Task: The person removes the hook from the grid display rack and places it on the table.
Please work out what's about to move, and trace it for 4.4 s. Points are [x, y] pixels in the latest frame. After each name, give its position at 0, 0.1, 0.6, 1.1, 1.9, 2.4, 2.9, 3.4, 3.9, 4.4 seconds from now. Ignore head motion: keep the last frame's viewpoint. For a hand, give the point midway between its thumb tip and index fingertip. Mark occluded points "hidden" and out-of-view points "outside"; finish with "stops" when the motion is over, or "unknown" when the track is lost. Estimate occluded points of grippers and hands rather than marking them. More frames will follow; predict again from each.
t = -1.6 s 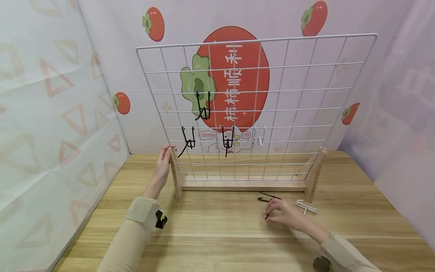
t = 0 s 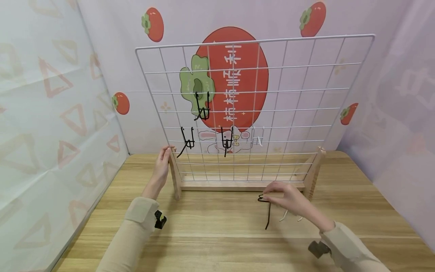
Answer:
right hand: [265, 198] [266, 195] [269, 179] [271, 166] [266, 150] [261, 148] [261, 148] [260, 147] [261, 144] [261, 142]

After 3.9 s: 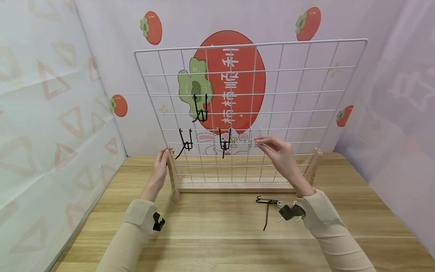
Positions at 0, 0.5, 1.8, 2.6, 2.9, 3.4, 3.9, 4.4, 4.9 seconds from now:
white metal hook: [255, 141] [256, 139] [260, 136] [259, 143] [258, 146] [257, 153] [256, 161] [255, 169] [255, 177]
right hand: [259, 146] [259, 143] [263, 141] [263, 149] [263, 153] [263, 161] [262, 169] [260, 176] [259, 184]

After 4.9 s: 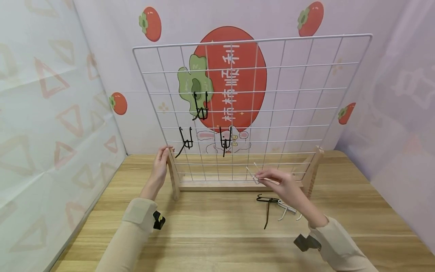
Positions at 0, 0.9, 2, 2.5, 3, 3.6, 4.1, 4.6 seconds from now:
white metal hook: [256, 176] [255, 192] [254, 199] [254, 201] [254, 202] [253, 204] stops
right hand: [260, 183] [257, 196] [255, 205] [256, 206] [256, 206] [256, 208] [255, 210] [253, 214]

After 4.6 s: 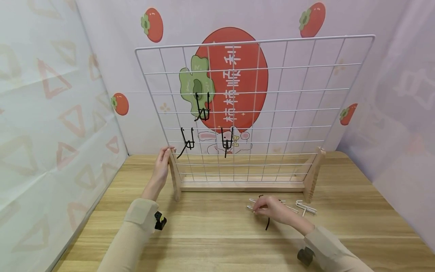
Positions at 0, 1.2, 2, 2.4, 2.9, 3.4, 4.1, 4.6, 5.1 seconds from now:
right hand: [254, 214] [253, 218] [246, 200] [241, 186] [235, 171] [232, 159] [225, 156] stops

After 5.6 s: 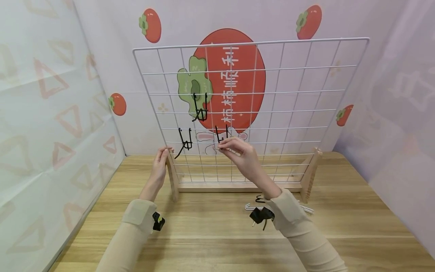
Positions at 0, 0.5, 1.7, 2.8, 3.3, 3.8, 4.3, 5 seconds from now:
black metal hook: [222, 140] [222, 139] [230, 156] [232, 171] [233, 176] [234, 183] [235, 190] [235, 196]
right hand: [220, 150] [222, 151] [232, 167] [235, 179] [236, 183] [237, 188] [236, 194] [235, 197]

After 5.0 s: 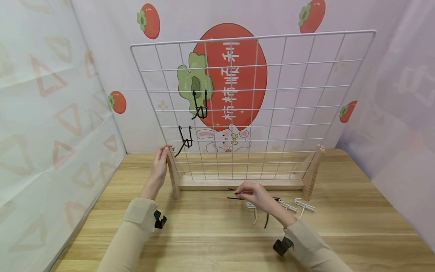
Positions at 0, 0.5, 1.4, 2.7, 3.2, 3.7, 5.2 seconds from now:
black metal hook: [236, 195] [236, 195] [236, 198] [237, 199] [238, 199] [238, 201] [238, 206]
right hand: [236, 196] [236, 197] [235, 204] [233, 215] [233, 220] [234, 221] [227, 192]

